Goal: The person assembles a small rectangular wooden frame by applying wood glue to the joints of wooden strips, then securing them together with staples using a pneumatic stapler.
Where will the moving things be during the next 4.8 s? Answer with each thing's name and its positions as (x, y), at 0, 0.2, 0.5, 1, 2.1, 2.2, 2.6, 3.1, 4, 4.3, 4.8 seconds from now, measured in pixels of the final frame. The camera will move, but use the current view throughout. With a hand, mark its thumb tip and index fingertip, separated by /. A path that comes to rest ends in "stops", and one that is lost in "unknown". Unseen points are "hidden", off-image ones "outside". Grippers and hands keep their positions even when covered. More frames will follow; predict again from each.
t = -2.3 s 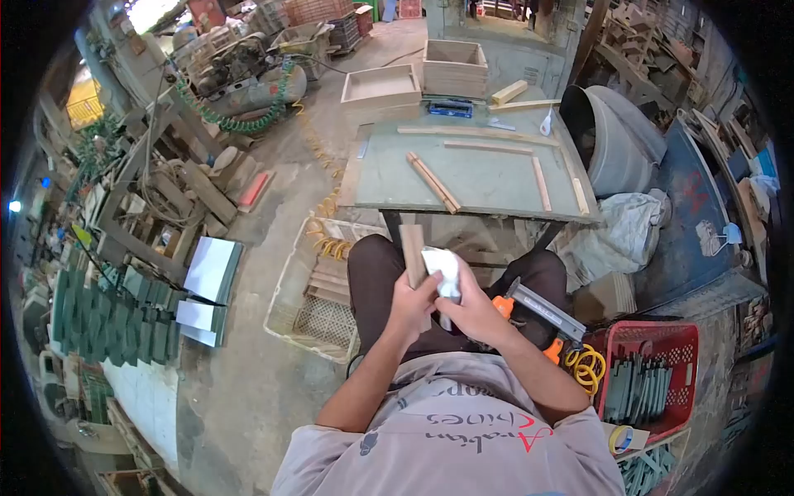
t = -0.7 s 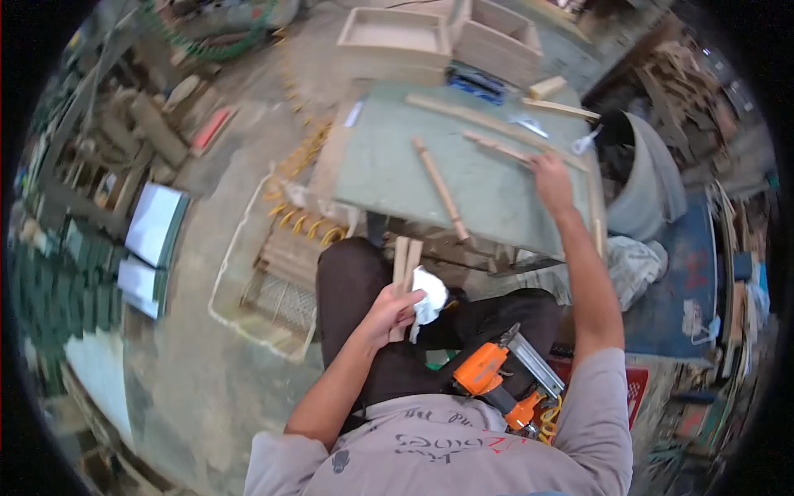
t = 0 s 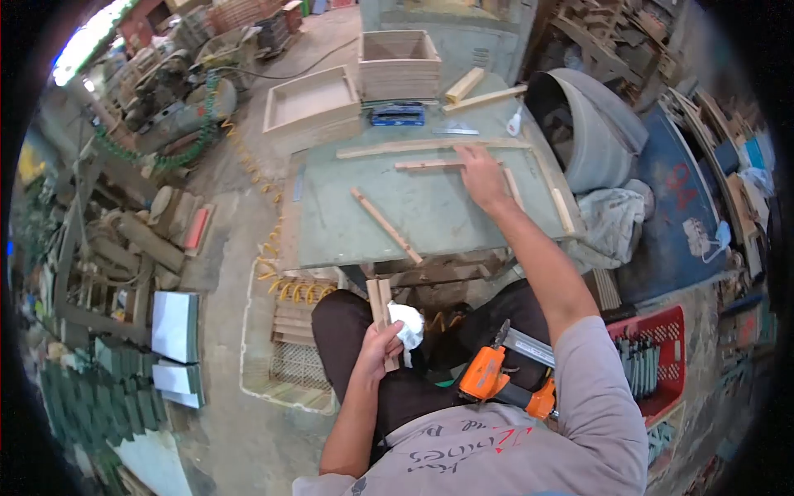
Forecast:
short wooden strip: (377, 319) (377, 322) (378, 330) (423, 384) (454, 457) (455, 456) (454, 448) (456, 449) (461, 457) stops
short wooden strip: (388, 319) (386, 320) (390, 328) (437, 382) (461, 456) (462, 455) (461, 448) (462, 449) (467, 456) stops
white plastic glue bag: (406, 327) (405, 326) (413, 332) (494, 367) (486, 437) (487, 437) (487, 432) (486, 435) (489, 440) stops
left hand: (400, 322)/(399, 324) (399, 320)/(394, 326) (407, 330)/(406, 329) (419, 391)/(441, 363) (455, 461)/(457, 446) (456, 459)/(458, 445) (452, 452)/(456, 438) (457, 458)/(455, 439) (459, 459)/(459, 445) stops
right hand: (462, 165)/(458, 156) (422, 212)/(421, 198) (420, 342)/(412, 314) (494, 373)/(491, 339) (462, 460)/(465, 442) (461, 461)/(466, 442) (462, 455)/(465, 437) (462, 458)/(465, 437) (464, 465)/(468, 444) stops

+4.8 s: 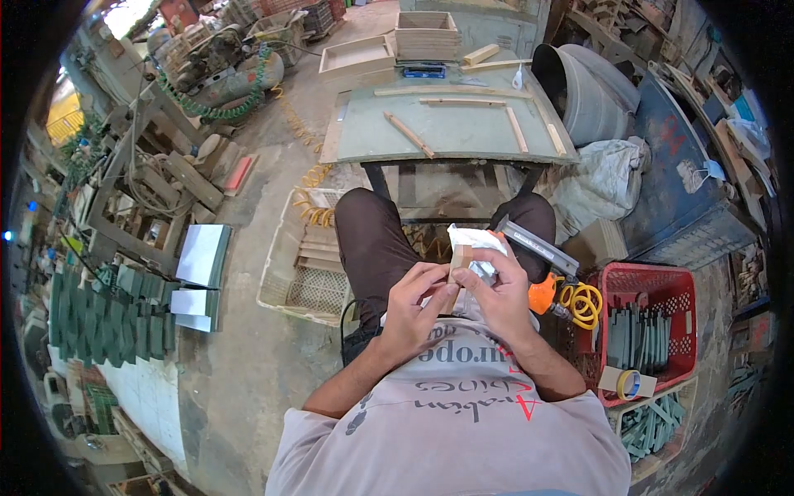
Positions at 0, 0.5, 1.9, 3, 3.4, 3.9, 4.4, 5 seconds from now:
white plastic glue bag: (479, 248) (479, 246) (523, 260) (513, 261) (519, 260) (514, 290) (502, 297) (502, 294)
right hand: (454, 274)/(460, 258) (452, 276)/(463, 257) (512, 255)/(507, 248) (486, 262)/(492, 250) (492, 259)/(499, 249) (488, 301)/(488, 253) (478, 309)/(476, 259) (479, 307)/(477, 259)

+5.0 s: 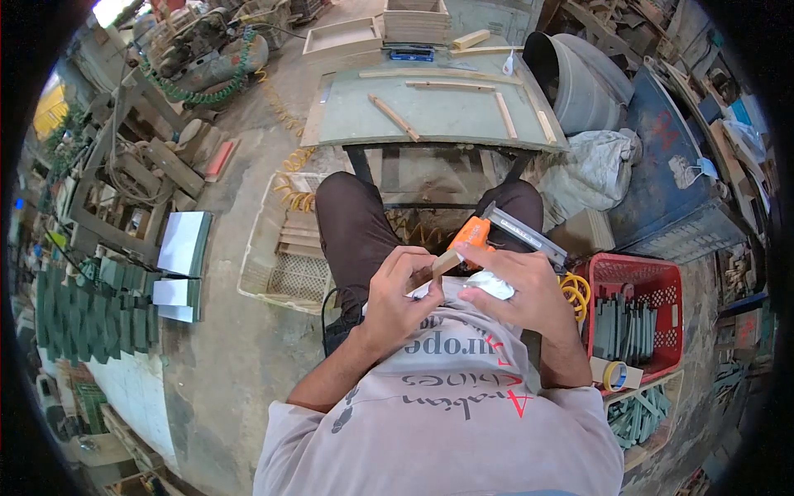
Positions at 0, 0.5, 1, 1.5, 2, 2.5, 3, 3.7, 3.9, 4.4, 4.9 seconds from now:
short wooden strip: (439, 263) (440, 260) (439, 261) (438, 266) (411, 251) (395, 238) (401, 239) (405, 249) (437, 258) (429, 252) (412, 240)
short wooden strip: (443, 268) (444, 265) (443, 266) (442, 270) (418, 250) (397, 232) (403, 233) (406, 242) (439, 252) (437, 253) (416, 245)
white plastic glue bag: (491, 285) (501, 287) (492, 296) (484, 293) (497, 288) (477, 261) (475, 259) (484, 248) (477, 250) (474, 249) (467, 278)
left hand: (436, 283)/(431, 262) (434, 282)/(430, 262) (434, 284)/(429, 263) (435, 284)/(432, 264) (415, 262)/(405, 247) (363, 227)/(371, 223) (368, 227)/(377, 226) (355, 243)/(355, 207) (364, 244)/(336, 206) (425, 267)/(426, 243) (414, 255)/(409, 238)
right hand: (466, 298)/(464, 248) (472, 310)/(473, 250) (464, 324)/(460, 267) (459, 313)/(458, 251) (490, 294)/(483, 233) (457, 270)/(460, 239) (438, 277)/(453, 247) (463, 270)/(478, 249) (459, 275)/(466, 258) (450, 268)/(452, 231) (452, 289)/(443, 243)

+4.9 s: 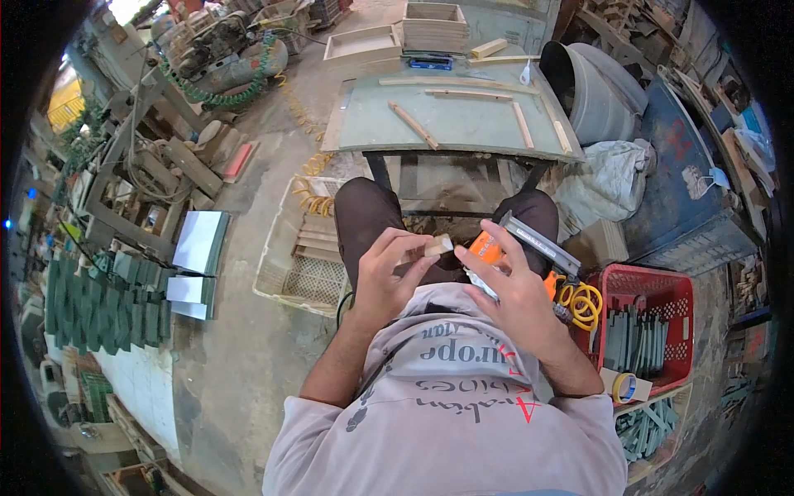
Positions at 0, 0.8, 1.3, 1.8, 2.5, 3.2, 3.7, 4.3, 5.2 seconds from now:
short wooden strip: (431, 246) (446, 257) (446, 259) (449, 265) (438, 261) (439, 262) (439, 260) (440, 261) (440, 270)
short wooden strip: (434, 250) (449, 262) (448, 265) (452, 270) (443, 265) (443, 267) (443, 265) (443, 265) (444, 274)
white plastic glue bag: (483, 284) (505, 261) (498, 260) (493, 262) (487, 300) (486, 289) (495, 299) (491, 304) (493, 298)
left hand: (432, 260)/(428, 243) (446, 271)/(444, 250) (448, 275)/(444, 255) (449, 281)/(446, 263) (442, 277)/(439, 258) (443, 279)/(439, 260) (441, 277)/(436, 257) (443, 278)/(439, 258) (444, 285)/(442, 266)
right hand: (468, 294)/(460, 248) (515, 235)/(496, 235) (495, 241)/(486, 237) (487, 250)/(485, 242) (465, 305)/(453, 263) (467, 296)/(461, 245) (473, 310)/(460, 264) (468, 320)/(449, 272) (477, 309)/(457, 275)

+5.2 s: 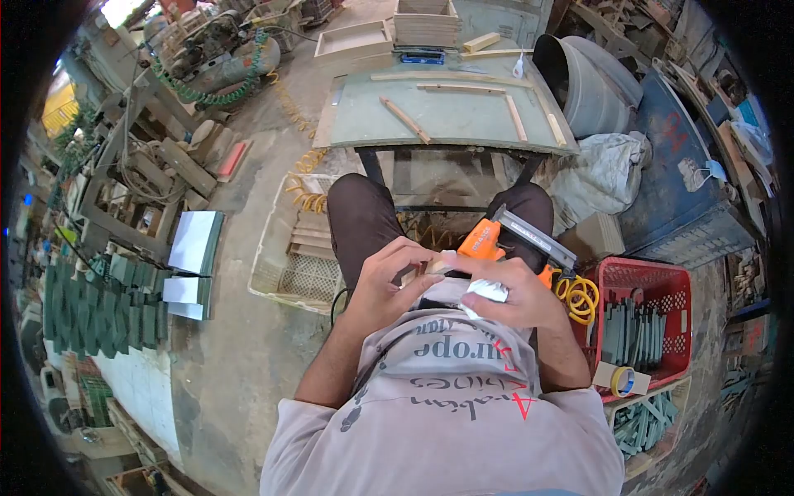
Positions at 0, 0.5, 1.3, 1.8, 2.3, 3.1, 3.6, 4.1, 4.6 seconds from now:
short wooden strip: (432, 265) (433, 264) (371, 230) (379, 232) (396, 194) (401, 80) (408, 78) (422, 79) (412, 81)
short wooden strip: (435, 269) (437, 269) (374, 225) (381, 225) (398, 189) (402, 79) (409, 76) (424, 77) (414, 78)
white plastic glue bag: (486, 293) (486, 315) (485, 303) (440, 305) (532, 158) (536, 90) stops
left hand: (436, 280)/(434, 261) (434, 281)/(434, 262) (328, 215)/(339, 206) (340, 218)/(354, 211) (363, 178)/(374, 173) (378, 76)/(385, 75) (384, 71)/(393, 71) (396, 66)/(407, 66) (387, 67)/(397, 68)
right hand: (469, 304)/(448, 270) (472, 322)/(444, 297) (470, 305)/(472, 226) (424, 313)/(420, 243) (529, 156)/(545, 113) (552, 96)/(553, 76) (574, 97)/(576, 94) (596, 79)/(569, 84) (575, 116)/(570, 139)

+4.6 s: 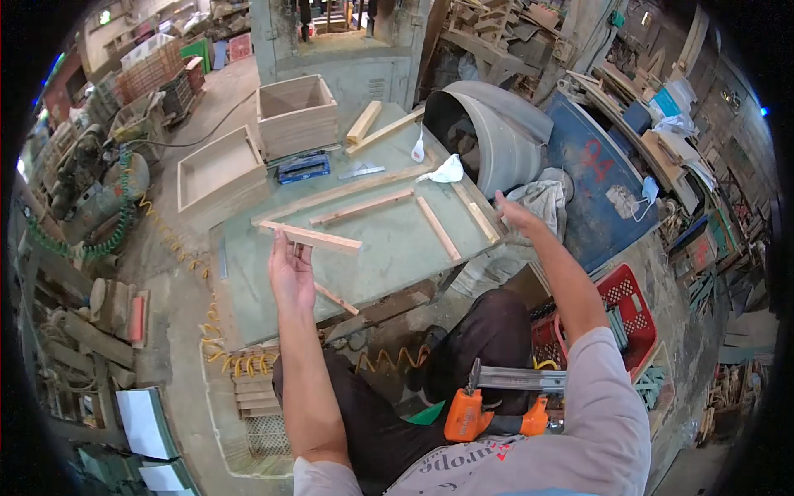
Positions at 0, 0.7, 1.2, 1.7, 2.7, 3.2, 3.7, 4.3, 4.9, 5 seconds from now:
short wooden strip: (310, 238) (324, 246) (365, 258) (389, 228) (385, 227) (384, 228) (387, 225) (403, 222) (375, 237) (373, 238)
short wooden strip: (311, 233) (325, 244) (368, 255) (393, 227) (386, 225) (385, 226) (388, 223) (406, 221) (423, 222) (426, 223)
left hand: (273, 231)/(284, 223) (293, 231)/(296, 233) (352, 238)/(346, 246) (354, 212)/(355, 212) (361, 210)/(363, 202) (363, 209)/(364, 203) (362, 210)/(364, 204) (379, 202)/(382, 202) (372, 214)/(374, 218) (370, 215)/(373, 219)
right hand: (496, 192)/(492, 214) (391, 217)/(386, 203) (363, 267)/(373, 249) (390, 235)/(397, 216) (398, 249)/(403, 225) (392, 250)/(404, 227) (395, 246)/(405, 223) (404, 223)/(412, 209) (421, 217)/(421, 214) (424, 218)/(423, 214)

